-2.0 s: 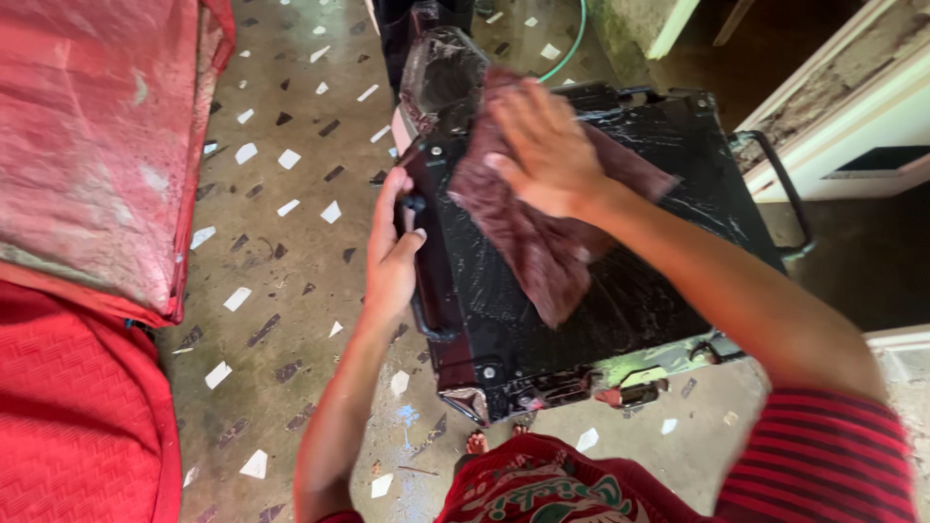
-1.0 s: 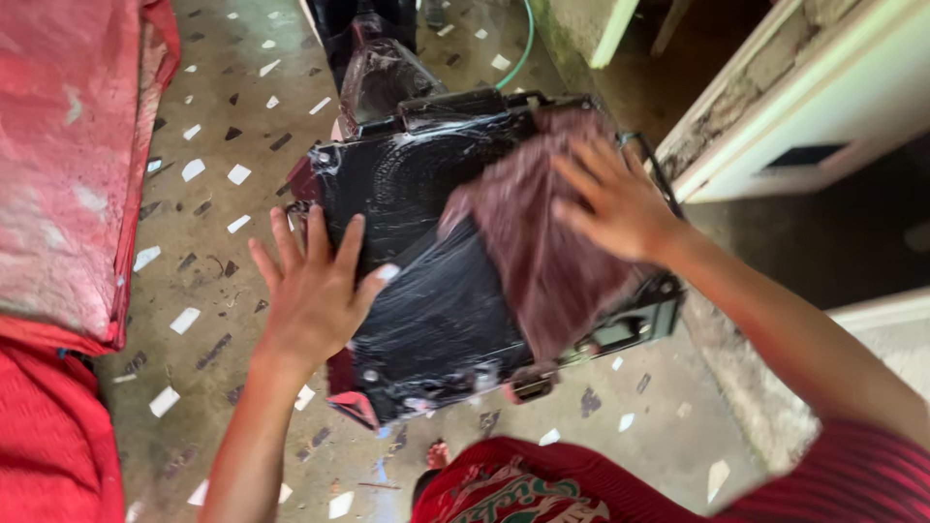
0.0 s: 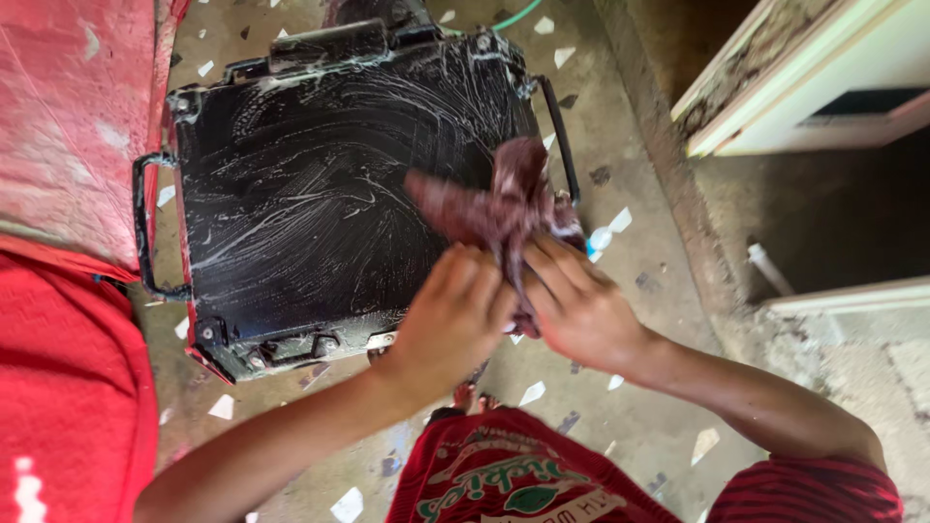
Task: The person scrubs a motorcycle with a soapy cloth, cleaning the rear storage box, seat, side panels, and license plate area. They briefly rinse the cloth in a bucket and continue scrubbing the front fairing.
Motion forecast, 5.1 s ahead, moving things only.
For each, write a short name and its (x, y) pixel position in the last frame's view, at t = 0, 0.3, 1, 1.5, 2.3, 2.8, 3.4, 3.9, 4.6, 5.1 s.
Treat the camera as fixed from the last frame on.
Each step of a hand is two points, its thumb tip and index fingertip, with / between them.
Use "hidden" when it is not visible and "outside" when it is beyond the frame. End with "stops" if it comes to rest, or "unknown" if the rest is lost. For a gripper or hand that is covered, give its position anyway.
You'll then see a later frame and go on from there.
maroon wash cloth: (501, 215) (537, 236) (537, 216) (555, 259) (545, 231) (531, 184) (523, 272) (518, 232) (496, 309) (427, 318)
left hand: (505, 318)/(509, 277) (562, 304)/(567, 269) (549, 282)/(538, 252) (585, 318)/(572, 310) (567, 301)/(563, 287) (573, 225)/(551, 208) (559, 205)/(549, 186) (584, 209)/(574, 198) (476, 355)/(465, 344) (428, 328)/(407, 308)
right hand: (541, 299)/(544, 269) (539, 269)/(543, 224) (545, 270)/(547, 232) (568, 288)/(552, 268) (567, 252)/(567, 240) (532, 178)/(527, 138) (515, 217)/(494, 210) (522, 201)/(503, 189) (511, 299)/(502, 288) (429, 332)/(436, 313)

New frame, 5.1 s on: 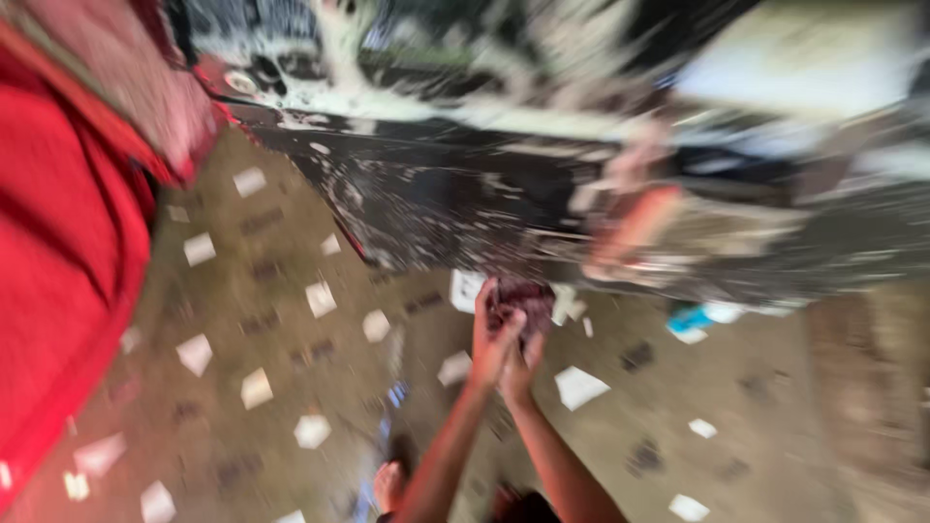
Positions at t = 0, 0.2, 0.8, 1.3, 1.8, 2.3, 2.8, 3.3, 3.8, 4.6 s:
maroon wash cloth: (520, 305) (503, 295) (575, 264) (529, 175) (593, 185) (492, 199) (511, 183) (497, 197) (437, 196) (378, 181)
left hand: (522, 317)/(497, 280) (496, 303)/(481, 272) (521, 311)/(520, 280) (466, 256)/(464, 234) (466, 258)/(473, 240) (491, 263)/(495, 238) (468, 257)/(460, 248) (437, 250)/(411, 235) (394, 232)/(380, 206) (322, 241)/(380, 189)
right hand: (514, 328)/(531, 306) (492, 312)/(505, 295) (546, 254)/(570, 248) (529, 180)/(524, 182) (581, 195)/(591, 187) (484, 211)/(491, 208) (503, 172)/(506, 162) (470, 181)/(467, 171) (427, 214)/(410, 209) (368, 248)/(363, 193)

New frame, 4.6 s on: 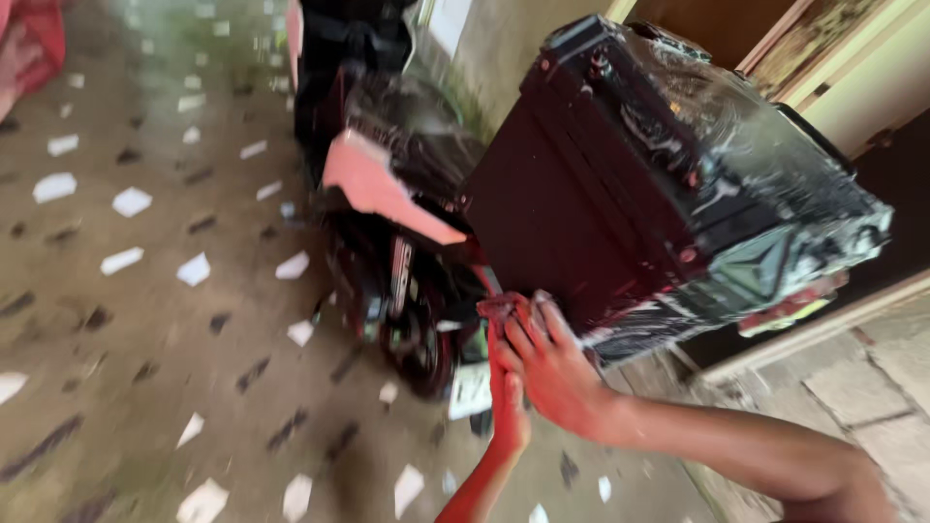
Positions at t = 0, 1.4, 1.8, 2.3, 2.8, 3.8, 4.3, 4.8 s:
maroon wash cloth: (520, 312) (588, 185) (682, 291) (503, 240) (500, 363) (490, 199) (542, 185) (612, 72)
left hand: (510, 377)/(494, 320) (550, 191)/(556, 151) (514, 243)/(536, 242) (453, 75)/(466, 80) (434, 57)/(446, 71) (508, 183)/(515, 188) (545, 187)/(558, 192) (599, 77)/(630, 68)
right hand: (529, 368)/(509, 326) (534, 251)/(549, 219) (629, 282)/(719, 280) (523, 254)/(550, 271) (511, 382)/(528, 380) (435, 137)/(462, 155) (485, 194)/(500, 205) (497, 85)/(512, 83)

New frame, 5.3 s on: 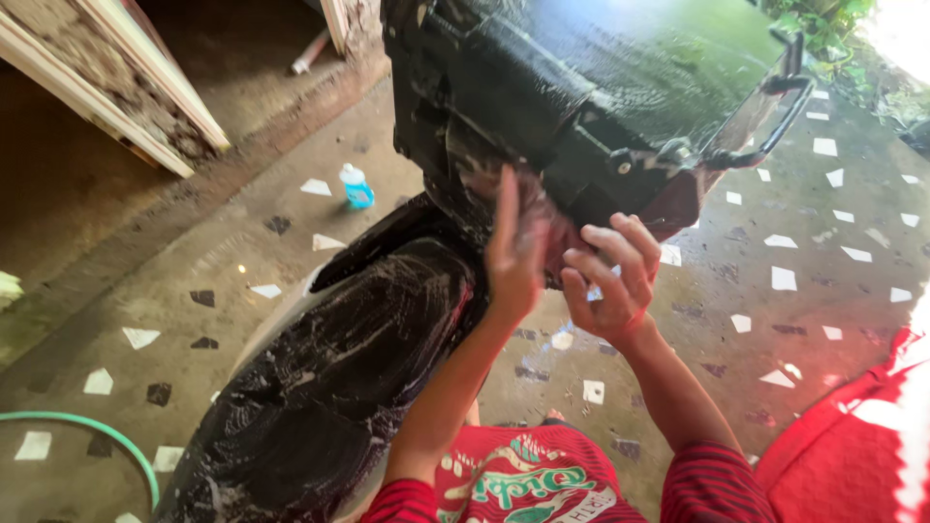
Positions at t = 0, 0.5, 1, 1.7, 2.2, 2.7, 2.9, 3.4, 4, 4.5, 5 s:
maroon wash cloth: (516, 196) (553, 159) (568, 142) (522, 171) (458, 111) (450, 95) (443, 108) (429, 181) (443, 138) (472, 214) (562, 231)
left hand: (540, 218)/(504, 168) (586, 196)/(583, 143) (603, 196)/(609, 153) (508, 183)/(525, 158) (439, 65)/(434, 46) (436, 85)/(442, 35) (435, 77)/(450, 44) (408, 148)/(405, 123) (422, 125)/(434, 104) (468, 205)/(465, 182) (537, 225)/(521, 207)
right hand: (573, 264)/(583, 253) (606, 215)/(638, 154) (697, 199)/(694, 159) (711, 229)/(725, 201) (553, 205)/(545, 203) (499, 148)/(492, 134) (480, 138)/(474, 125) (458, 155)/(447, 154) (554, 217)/(548, 224) (656, 245)/(662, 248) (754, 267)/(757, 273)

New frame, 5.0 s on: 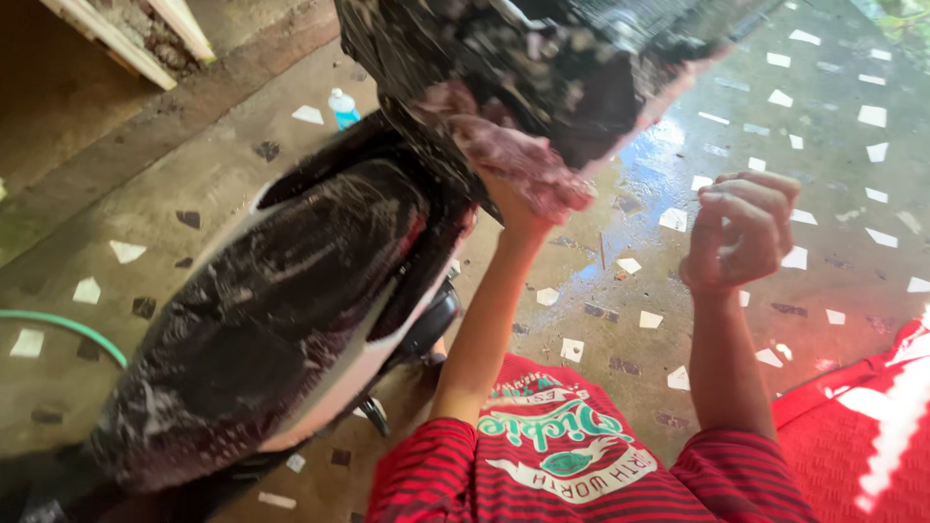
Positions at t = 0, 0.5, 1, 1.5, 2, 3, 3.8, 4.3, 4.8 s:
maroon wash cloth: (511, 153) (539, 161) (608, 164) (507, 236) (514, 195) (388, 280) (300, 431) (373, 370) (421, 305)
left hand: (482, 142)/(467, 120) (550, 138)/(531, 114) (585, 157)/(603, 149) (502, 241)/(495, 230) (463, 361)/(463, 337) (364, 361)/(356, 350) (302, 520)/(302, 506) (255, 515)/(248, 506) (320, 434)/(307, 418)
right hand: (702, 195)/(703, 201) (672, 254)/(673, 253) (608, 254)/(606, 249) (574, 272)/(557, 252) (531, 181)/(515, 171) (386, 313)/(373, 301) (305, 443)/(288, 438) (365, 390)/(375, 371) (412, 308)/(430, 290)

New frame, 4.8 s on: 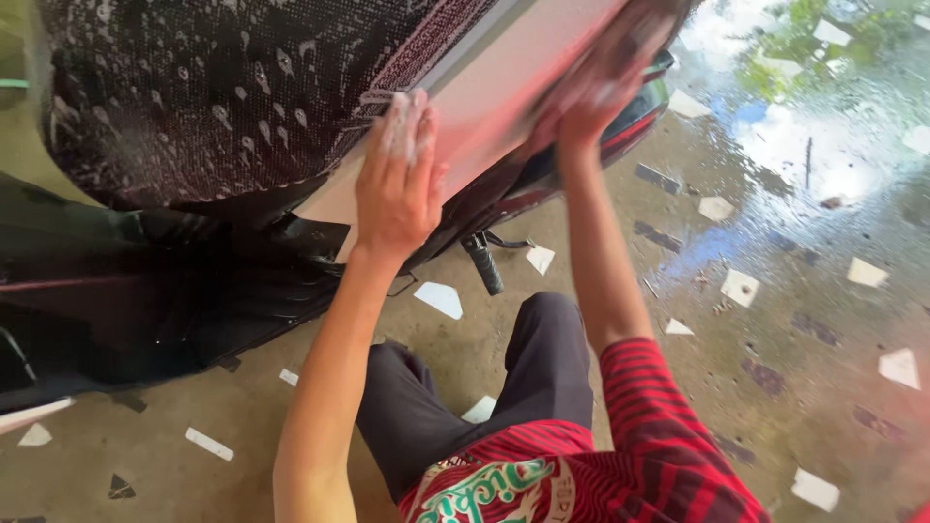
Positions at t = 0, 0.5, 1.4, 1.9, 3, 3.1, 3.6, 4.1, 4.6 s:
maroon wash cloth: (610, 65) (576, 80) (424, 245) (494, 192) (295, 237) (319, 255) (320, 243) (310, 202) (261, 205)
left hand: (436, 161)/(424, 108) (419, 154)/(410, 113) (397, 281)/(379, 271) (473, 243)/(433, 228) (296, 244)/(290, 230) (323, 253)/(313, 241) (299, 235)/(288, 217) (270, 204)/(229, 191) (229, 196)/(165, 199)
right hand: (596, 66)/(636, 38) (521, 126)/(547, 102) (415, 279)/(399, 273) (496, 217)/(467, 217) (329, 257)/(304, 250) (347, 267)/(313, 259) (371, 284)/(350, 279) (424, 287)/(409, 289) (438, 289)/(426, 295)

